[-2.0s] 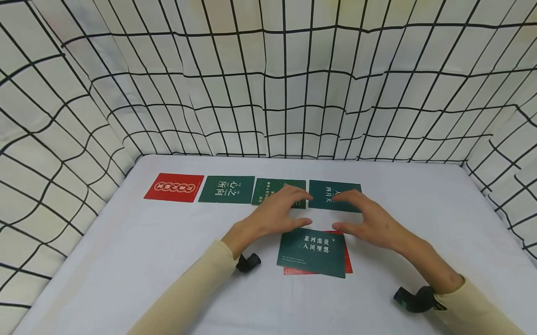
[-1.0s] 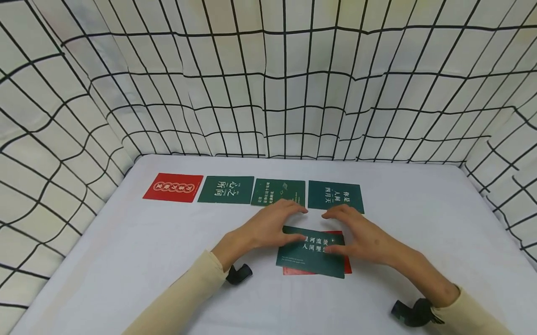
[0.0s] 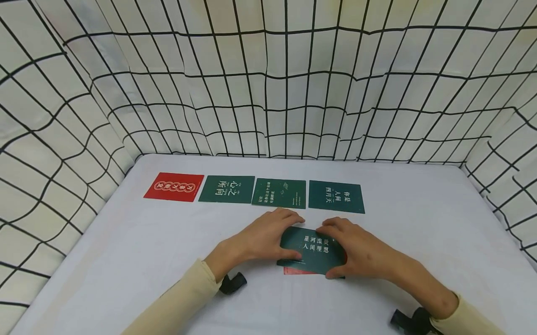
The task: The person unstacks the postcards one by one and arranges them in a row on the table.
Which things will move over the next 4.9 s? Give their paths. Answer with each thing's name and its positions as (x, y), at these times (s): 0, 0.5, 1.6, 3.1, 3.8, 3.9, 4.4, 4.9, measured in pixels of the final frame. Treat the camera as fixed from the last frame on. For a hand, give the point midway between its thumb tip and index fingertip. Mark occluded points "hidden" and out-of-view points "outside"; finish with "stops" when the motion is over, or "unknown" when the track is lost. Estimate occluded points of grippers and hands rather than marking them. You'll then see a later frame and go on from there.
dark green postcard with two lines of white text and a star: (312, 251) (313, 251) (314, 251) (318, 239) (323, 226) (324, 225) (330, 219) (339, 213)
left hand: (293, 238) (292, 245) (294, 247) (298, 239) (300, 226) (301, 225) (307, 220) (308, 213)
right hand: (309, 253) (309, 254) (310, 255) (316, 242) (322, 232) (323, 231) (329, 227) (339, 218)

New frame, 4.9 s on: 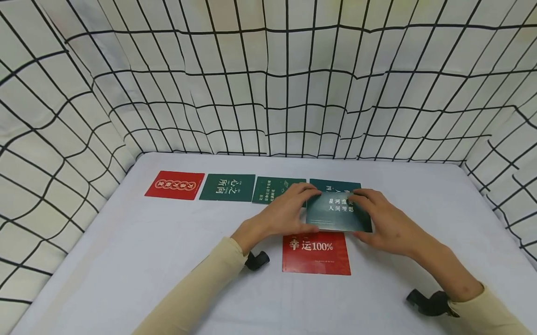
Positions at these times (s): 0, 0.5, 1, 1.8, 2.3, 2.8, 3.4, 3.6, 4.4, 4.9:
dark green postcard with two lines of white text and a star: (339, 211) (347, 209) (353, 201) (364, 193) (373, 193) (383, 193) (388, 194) (389, 194) (394, 196) (394, 197)
left hand: (309, 212) (312, 207) (318, 201) (329, 195) (337, 194) (345, 193) (350, 193) (352, 194) (358, 195) (357, 194)
right hand: (339, 217) (348, 214) (358, 206) (380, 193) (391, 192) (398, 193) (405, 197) stops

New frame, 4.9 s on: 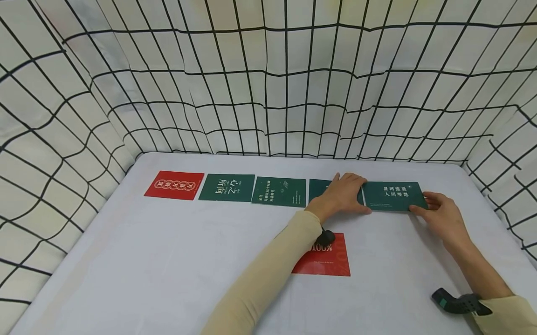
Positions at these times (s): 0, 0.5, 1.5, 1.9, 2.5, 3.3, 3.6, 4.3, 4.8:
left hand: (357, 194) (358, 196) (347, 195) (337, 199) (321, 205) (306, 219) (302, 225) (297, 234) (296, 242)
right hand: (407, 199) (406, 198) (377, 193) (364, 198) (349, 206) (327, 221) (318, 232) (312, 251) (311, 254)

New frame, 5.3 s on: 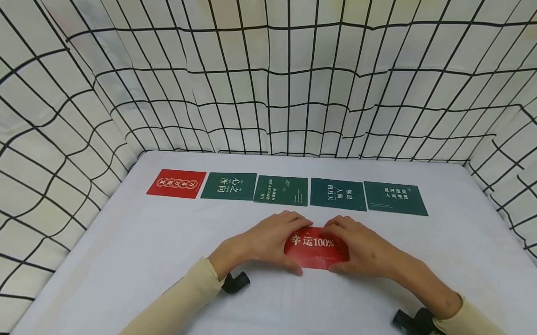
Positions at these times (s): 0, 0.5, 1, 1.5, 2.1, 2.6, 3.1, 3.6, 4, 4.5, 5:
red postcard printed 幸运100%: (316, 248) (317, 246) (317, 246) (317, 246) (318, 246) (319, 236) (325, 223) (331, 218) (334, 213) (340, 202) (345, 194)
left hand: (297, 247) (296, 246) (296, 246) (296, 245) (298, 242) (299, 234) (298, 223) (299, 216) (302, 211) (308, 203) (314, 197)
right hand: (314, 252) (315, 251) (315, 249) (315, 246) (313, 251) (314, 241) (322, 229) (327, 223) (332, 218) (348, 204) (358, 197)

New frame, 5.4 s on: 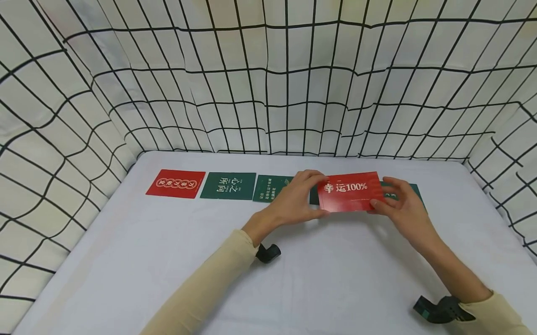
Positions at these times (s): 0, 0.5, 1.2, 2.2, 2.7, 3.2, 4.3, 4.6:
red postcard printed 幸运100%: (351, 192) (358, 193) (369, 189) (383, 189) (391, 189) (398, 187) (422, 184) (435, 183)
left hand: (318, 196) (324, 195) (331, 192) (347, 191) (351, 191) (357, 190) stops
right hand: (366, 188) (371, 189) (383, 186) (396, 187) (404, 185) (411, 185) (436, 185) (448, 186)

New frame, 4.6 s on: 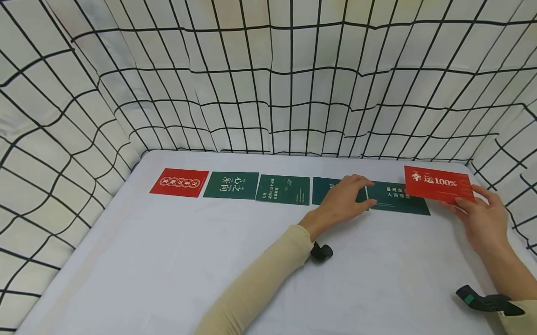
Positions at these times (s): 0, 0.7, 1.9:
red postcard printed 幸运100%: (439, 184) (452, 187) (464, 195)
right hand: (451, 187) (468, 189) (483, 199)

